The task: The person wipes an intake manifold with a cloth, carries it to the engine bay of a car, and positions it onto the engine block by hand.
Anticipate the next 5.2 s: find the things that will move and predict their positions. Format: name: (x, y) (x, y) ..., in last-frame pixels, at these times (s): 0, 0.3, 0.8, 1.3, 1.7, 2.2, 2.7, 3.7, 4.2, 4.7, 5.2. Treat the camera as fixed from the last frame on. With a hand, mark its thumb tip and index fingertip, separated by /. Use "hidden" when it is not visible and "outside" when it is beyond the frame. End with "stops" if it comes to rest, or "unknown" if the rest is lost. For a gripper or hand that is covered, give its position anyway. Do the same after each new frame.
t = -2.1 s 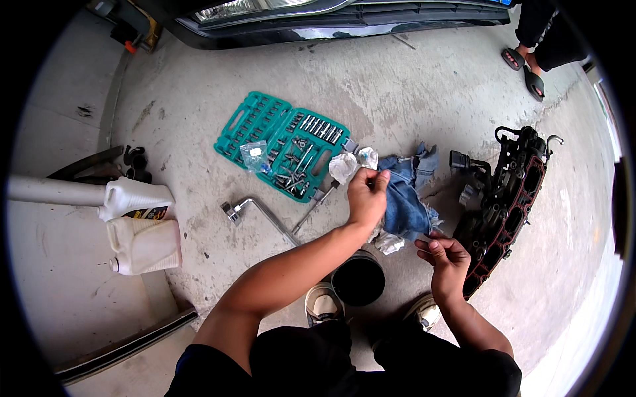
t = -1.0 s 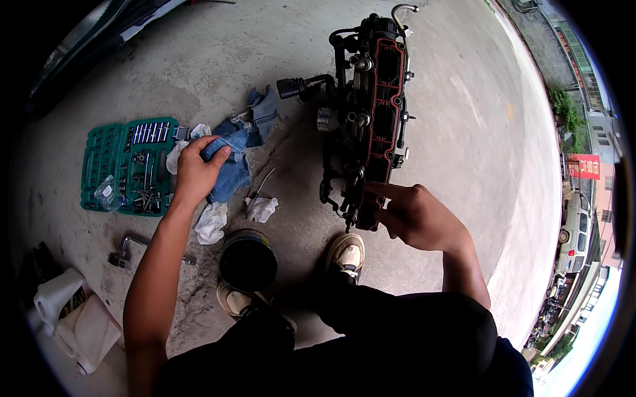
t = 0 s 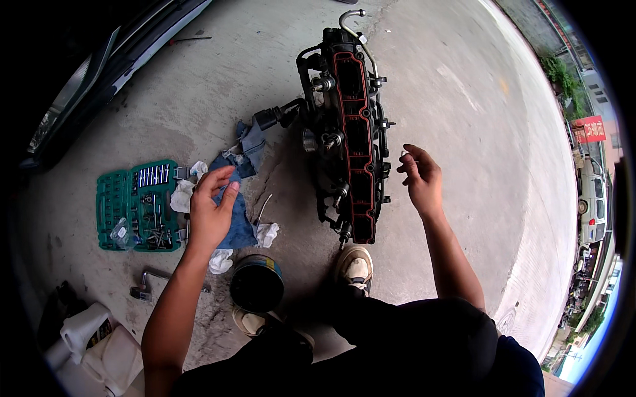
black intake manifold with red gasket: (348, 137) (348, 137) (348, 137) (349, 126) (342, 125) (337, 119) (355, 124) (366, 136) (352, 163) stops
left hand: (236, 183)/(234, 174) (254, 192)/(252, 177) (267, 164)/(265, 157) (284, 121)/(281, 112) (266, 124)/(266, 123) (320, 63)/(317, 77) (319, 194)/(312, 178) (338, 229)/(322, 227) (332, 231)/(336, 230) (335, 226)/(338, 224) (343, 227)/(347, 228)
right hand: (405, 155)/(402, 149) (400, 152)/(398, 146) (400, 151)/(395, 146) (396, 152)/(391, 151) (400, 155)/(396, 152) (389, 28)/(374, 26) (415, 114)/(407, 103) (395, 218)/(394, 212) (382, 225)/(372, 224) (370, 237)/(357, 232) (379, 219)/(362, 228)

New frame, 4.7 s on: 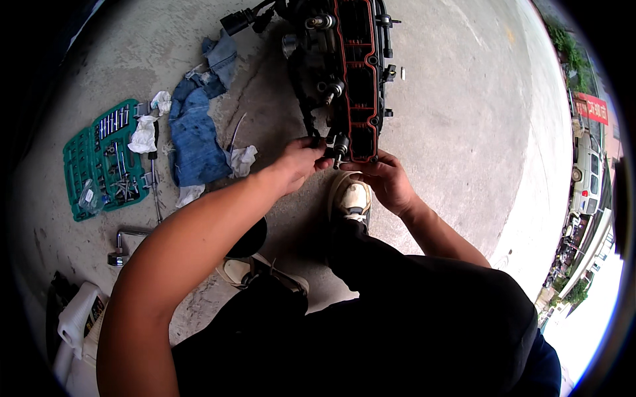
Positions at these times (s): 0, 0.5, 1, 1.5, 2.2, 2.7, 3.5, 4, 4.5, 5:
black intake manifold with red gasket: (343, 67) (345, 70) (344, 74) (332, 61) (334, 57) (350, 47) (368, 45) stops
left hand: (325, 146)/(329, 144) (335, 147)/(340, 149) (334, 150)/(343, 152) (329, 151)/(340, 158) (321, 155)/(324, 161) (334, 155)/(335, 161) (339, 153)/(341, 159) (343, 152)/(345, 154) (339, 146)/(345, 157) (308, 72)/(308, 69)
right hand: (369, 158)/(352, 152) (379, 136)/(358, 147) (379, 138)/(361, 147) (378, 140)/(356, 152) (367, 156)/(357, 153) (363, 164)/(357, 158) (373, 158)/(367, 154) (390, 138)/(370, 143) (398, 132)/(364, 147) (396, 132)/(370, 147)

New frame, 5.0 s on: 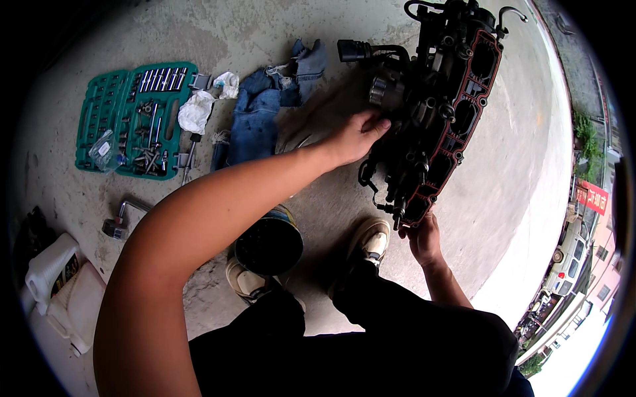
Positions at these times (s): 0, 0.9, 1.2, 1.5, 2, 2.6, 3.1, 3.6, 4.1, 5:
left hand: (387, 125)/(382, 117) (383, 158)/(373, 142) (383, 124)/(382, 124) (385, 123)/(390, 126) (393, 125)/(405, 128) (397, 119)/(413, 125) (394, 118)/(410, 120) (388, 122)/(403, 124) (394, 123)/(409, 126) (392, 137)/(396, 137)
right hand: (433, 201)/(406, 205) (431, 200)/(407, 206) (428, 201)/(411, 207) (430, 198)/(422, 193) (431, 195)/(423, 191) (428, 194)/(424, 191) (427, 196)/(422, 189) (428, 195)/(423, 188) (429, 196)/(427, 192) (429, 199)/(426, 192)

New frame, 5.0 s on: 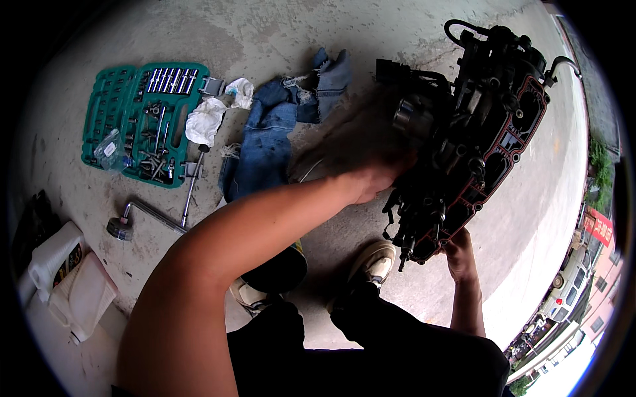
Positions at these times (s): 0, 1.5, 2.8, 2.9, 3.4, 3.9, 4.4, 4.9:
black intake manifold with red gasket: (467, 144) (438, 135) (441, 131) (442, 131) (444, 134) (446, 133) (442, 134) (469, 174)
left hand: (410, 165)/(414, 163) (374, 205)/(389, 190) (365, 145)/(374, 130) (384, 171)/(385, 140) (394, 185)/(398, 150) (371, 87)/(378, 91) (394, 122)/(410, 132) (430, 147)/(449, 168)
right hand: (438, 234)/(436, 224) (450, 218)/(457, 211) (490, 153)/(476, 147) (489, 151)/(473, 144) (467, 160)/(475, 134) (465, 155)/(474, 125) (470, 156)/(477, 127) (504, 195)/(504, 163)

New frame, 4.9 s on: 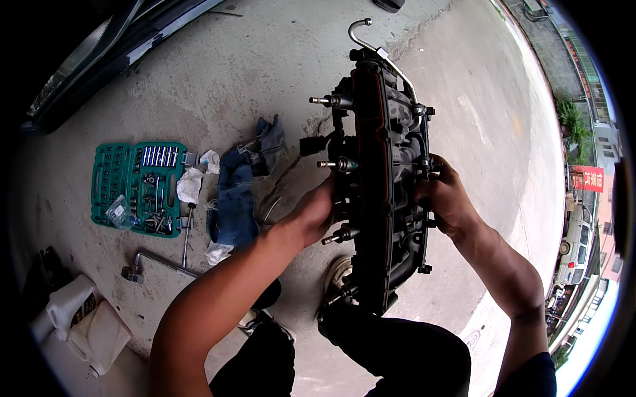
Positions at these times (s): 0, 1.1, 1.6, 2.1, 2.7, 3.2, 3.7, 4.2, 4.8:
right hand: (413, 185)/(414, 159) (552, 379)/(536, 384) unknown

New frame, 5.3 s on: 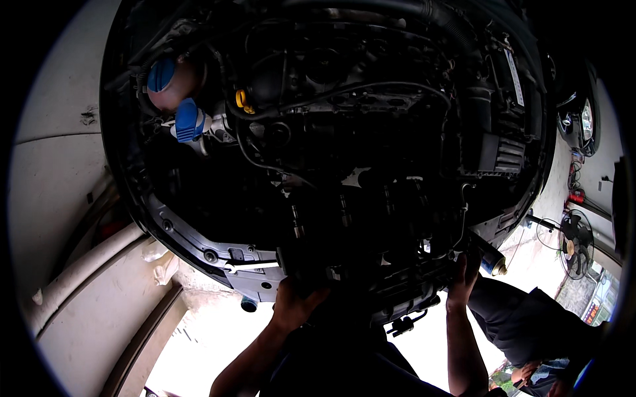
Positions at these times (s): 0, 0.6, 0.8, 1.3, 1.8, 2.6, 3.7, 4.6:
black intake manifold with red gasket: (370, 260) (369, 262) (371, 263) (371, 272) (370, 275) (374, 277) (383, 277) (375, 272)
left hand: (325, 288)/(321, 280) (327, 283)/(319, 273) (323, 288)/(315, 275) (279, 162)/(282, 149) (288, 152)/(293, 144) (294, 149)/(277, 151) (320, 177)/(322, 159) (334, 159)/(336, 141)
right hand: (461, 255)/(474, 243) (456, 249)/(443, 241) (459, 249)/(444, 242) (462, 253)/(448, 244) (471, 269)/(456, 249) (474, 273)/(464, 255) (476, 269)/(462, 253) (475, 265)/(464, 250)

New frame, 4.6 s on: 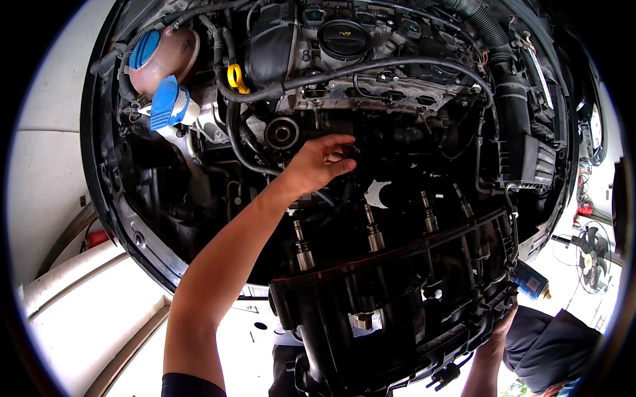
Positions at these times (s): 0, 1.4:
black intake manifold with red gasket: (397, 308) (390, 295)
left hand: (353, 165)/(355, 143) (332, 234)/(349, 205)

